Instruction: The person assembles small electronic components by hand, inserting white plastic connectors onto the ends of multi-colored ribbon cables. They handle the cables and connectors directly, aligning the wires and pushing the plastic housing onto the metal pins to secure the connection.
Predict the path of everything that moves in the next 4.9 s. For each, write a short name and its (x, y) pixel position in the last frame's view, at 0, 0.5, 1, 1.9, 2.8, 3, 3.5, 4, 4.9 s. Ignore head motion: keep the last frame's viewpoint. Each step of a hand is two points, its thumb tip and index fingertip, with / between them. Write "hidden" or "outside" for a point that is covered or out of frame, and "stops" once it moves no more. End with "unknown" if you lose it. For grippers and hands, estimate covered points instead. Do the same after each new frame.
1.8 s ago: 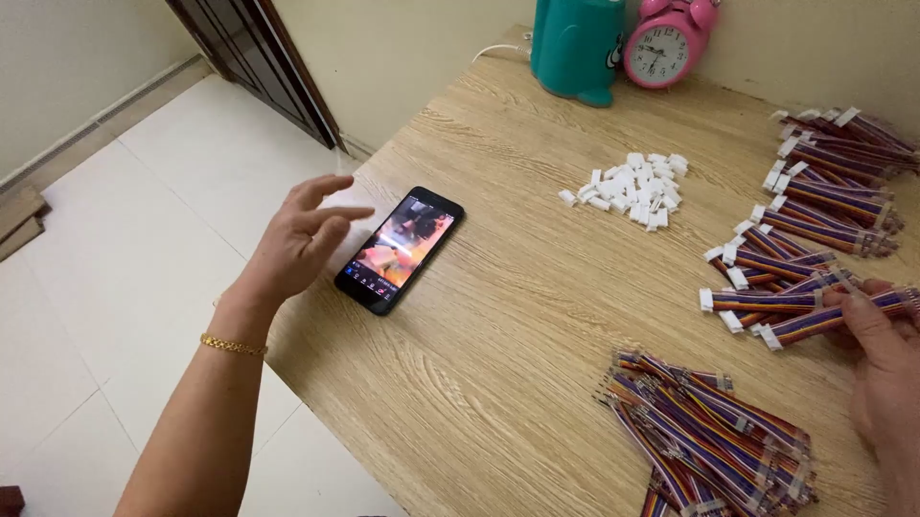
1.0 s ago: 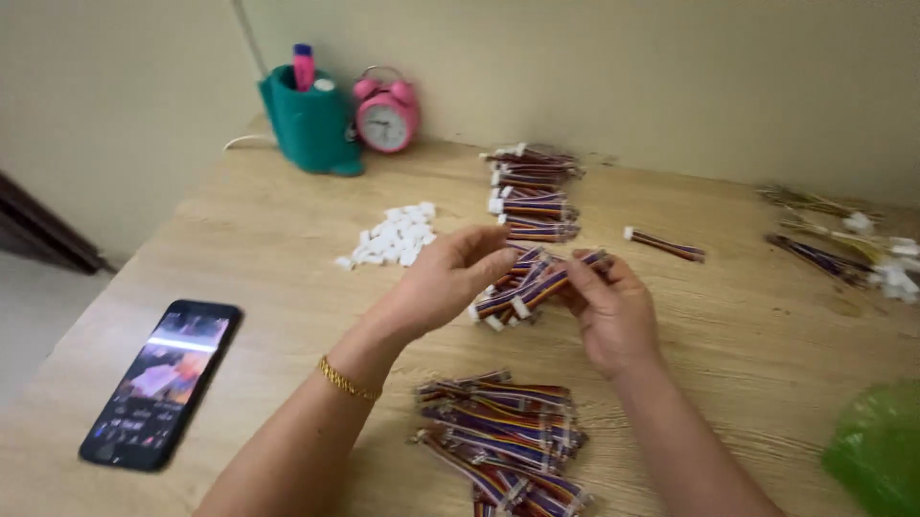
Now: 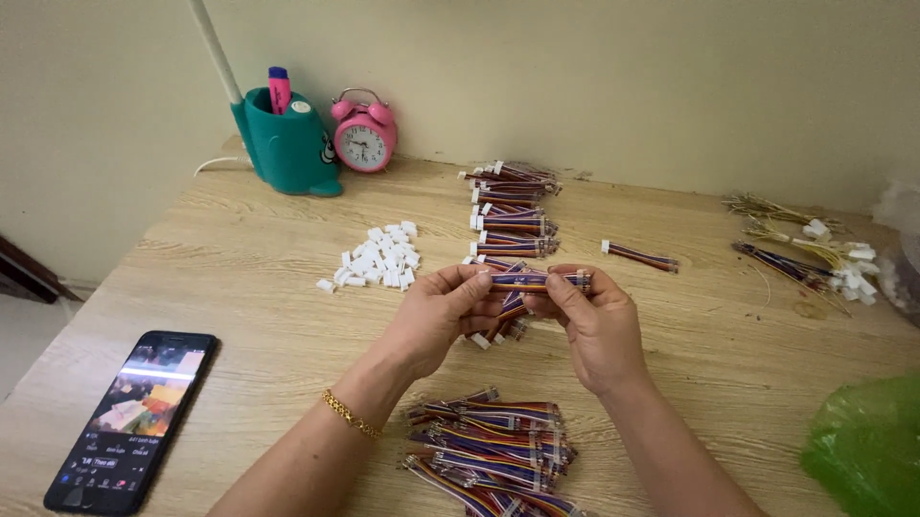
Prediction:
multi-colored ribbon cable with white connector: (535, 281) (536, 290) (570, 278) (534, 228) (536, 230) (536, 234) (534, 240) (522, 239) (514, 237)
left hand: (488, 277)/(492, 279) (505, 296)/(506, 285) (543, 309)/(541, 310) (509, 182)/(518, 182) (550, 227)/(548, 222) (527, 211)/(534, 215) (535, 218)/(531, 223) (518, 207)/(520, 220) (497, 200)/(504, 218)
right hand: (551, 275)/(553, 268) (549, 277)/(554, 270) (575, 247)/(579, 240) (534, 253)/(536, 250) (530, 263)/(534, 275) (529, 267)/(534, 276) (534, 275)/(537, 275) (531, 269)/(530, 273) (543, 257)/(523, 266)

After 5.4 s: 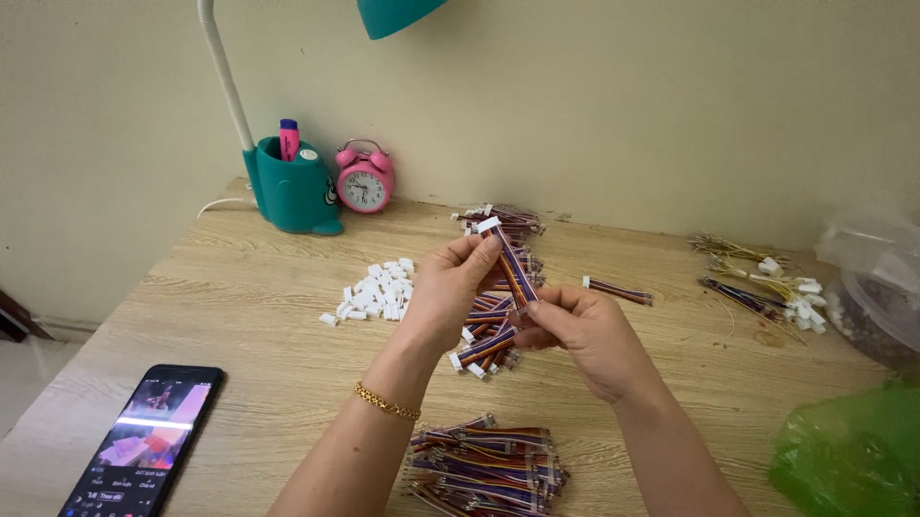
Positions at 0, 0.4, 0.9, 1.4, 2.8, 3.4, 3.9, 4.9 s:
multi-colored ribbon cable with white connector: (510, 267) (514, 268) (522, 275) (521, 281) (497, 311) (497, 311) (497, 311) hidden
multi-colored ribbon cable with bare pins: hidden hidden hidden hidden (510, 432) (562, 349) (550, 286) (543, 292)
left hand: (499, 237)/(508, 248) (510, 251)/(515, 251) (518, 250)/(520, 254) (516, 257)/(509, 269) (516, 348)/(524, 344) (502, 422)/(519, 406) (492, 226)/(516, 227) (547, 288)/(551, 299)
right hand: (525, 308)/(520, 301) (527, 308)/(522, 302) (522, 304)/(519, 310) (525, 309)/(523, 319) (540, 450)/(536, 425) (599, 368)/(595, 359) (588, 300)/(584, 280) (595, 302)/(589, 281)

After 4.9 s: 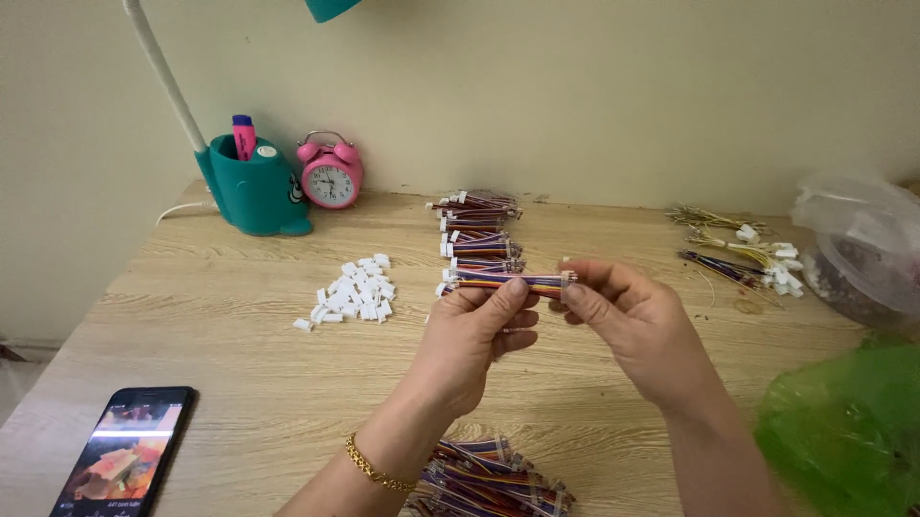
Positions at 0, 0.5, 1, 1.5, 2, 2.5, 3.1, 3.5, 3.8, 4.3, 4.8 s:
multi-colored ribbon cable with bare pins: (517, 284) (533, 293) (531, 322) (535, 324) (540, 321) (537, 331) (535, 330) (536, 326) stops
left hand: (521, 280)/(527, 290) (545, 317)/(537, 334) (517, 330)/(522, 328) (521, 333)/(526, 334) (520, 328)/(526, 334) (525, 329)/(524, 333) (519, 327)/(523, 329) (519, 322)/(518, 326) (514, 321)/(513, 325) (513, 317)/(512, 322) (519, 320)/(520, 324)
right hand: (571, 292)/(564, 269) (576, 288)/(570, 295) (571, 311)/(562, 322) (562, 314)/(555, 322) (559, 328)/(557, 335) (550, 323)/(544, 329) (551, 326)/(545, 337) (560, 318)/(552, 328) (559, 319)/(553, 329) (553, 326)/(546, 333) (535, 318)/(538, 314)

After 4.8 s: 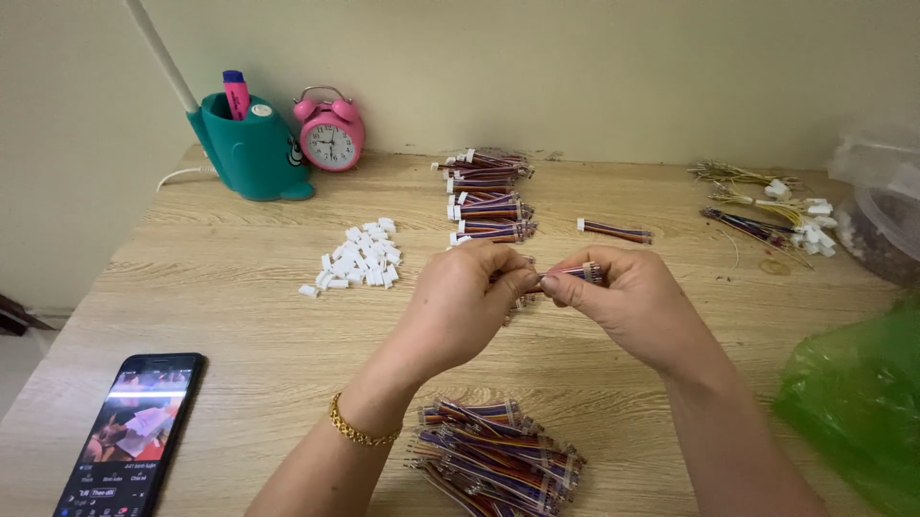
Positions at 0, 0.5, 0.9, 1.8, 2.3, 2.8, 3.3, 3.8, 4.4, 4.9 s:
multi-colored ribbon cable with bare pins: (543, 283) (547, 289) (545, 287) (547, 289) (554, 289) (546, 290) (556, 289) stops
left hand: (529, 283)/(531, 288) (528, 284)/(528, 287) (529, 291)/(531, 294) (523, 295)/(529, 295) (519, 291)/(520, 292) (525, 288)/(528, 286) (512, 263)/(513, 275) (520, 286)/(522, 287) (521, 279)/(522, 272) (524, 275)/(520, 271)
right hand: (547, 281)/(550, 277) (556, 276)/(552, 269) (559, 280)/(555, 288) (556, 282)/(549, 285) (558, 286)/(555, 286) (539, 289)/(533, 292) (556, 286)/(551, 292) stops

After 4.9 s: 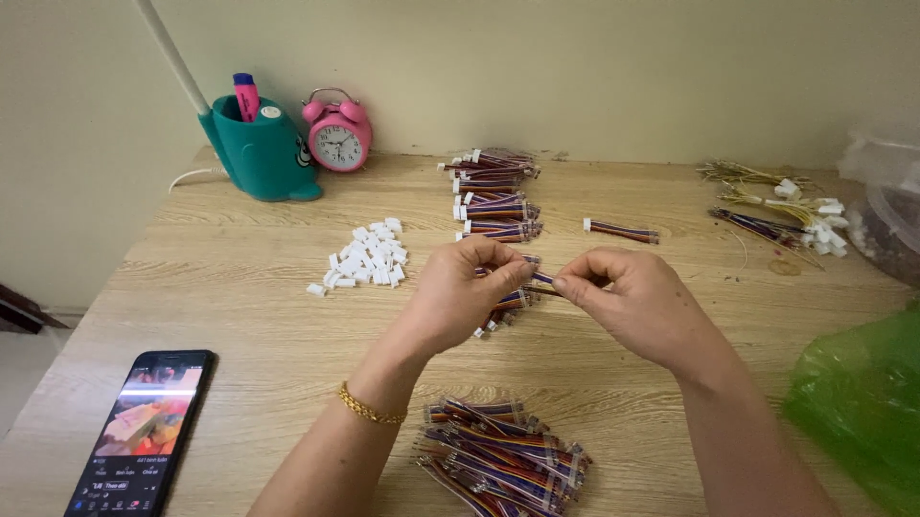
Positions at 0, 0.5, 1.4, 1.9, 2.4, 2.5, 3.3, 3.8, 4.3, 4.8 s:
multi-colored ribbon cable with bare pins: (566, 287) (559, 280) (532, 343) (529, 349) (536, 353) (536, 350) (553, 350) stops
small white plastic connector: hidden hidden hidden hidden hidden hidden (491, 301) (500, 309) (498, 313) (509, 326)
left hand: (530, 273)/(526, 270) (525, 264)/(526, 263) (343, 287)/(345, 271) (404, 284)/(400, 274) (408, 270)/(402, 268) (411, 271)/(404, 275) (496, 311)/(496, 292) (502, 317)/(500, 297) (498, 317)/(502, 296) (501, 322)/(514, 308)
right hand: (562, 282)/(556, 289) (544, 270)/(537, 275) (513, 340)/(512, 343) (509, 343)/(508, 350) (511, 346)/(514, 356) (514, 344)/(515, 354) (528, 341)/(531, 353) (539, 328)/(538, 339) (539, 339)/(539, 349) (536, 335)/(539, 347)

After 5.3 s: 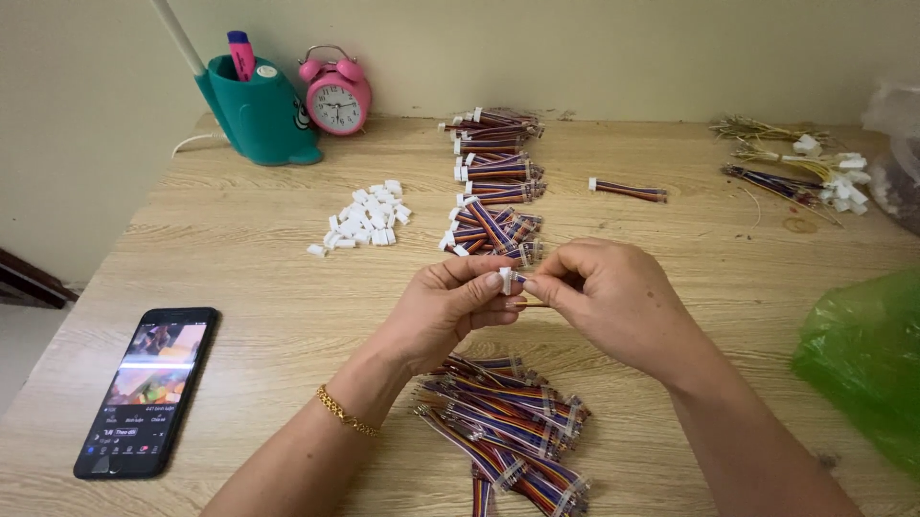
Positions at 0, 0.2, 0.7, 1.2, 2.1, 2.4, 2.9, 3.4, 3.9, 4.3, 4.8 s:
left hand: (499, 277)/(511, 264) (499, 277)/(513, 265) (500, 279)/(512, 267) (503, 286)/(514, 277) (511, 295)/(514, 286) (509, 296)/(514, 288) (508, 292)/(517, 277) (504, 291)/(514, 279) stops
right hand: (532, 283)/(535, 294) (533, 283)/(539, 296) (534, 284)/(540, 295) (537, 287)/(544, 301) (534, 294)/(540, 313) (531, 289)/(541, 315) (534, 285)/(547, 310) (535, 289)/(540, 305) stops

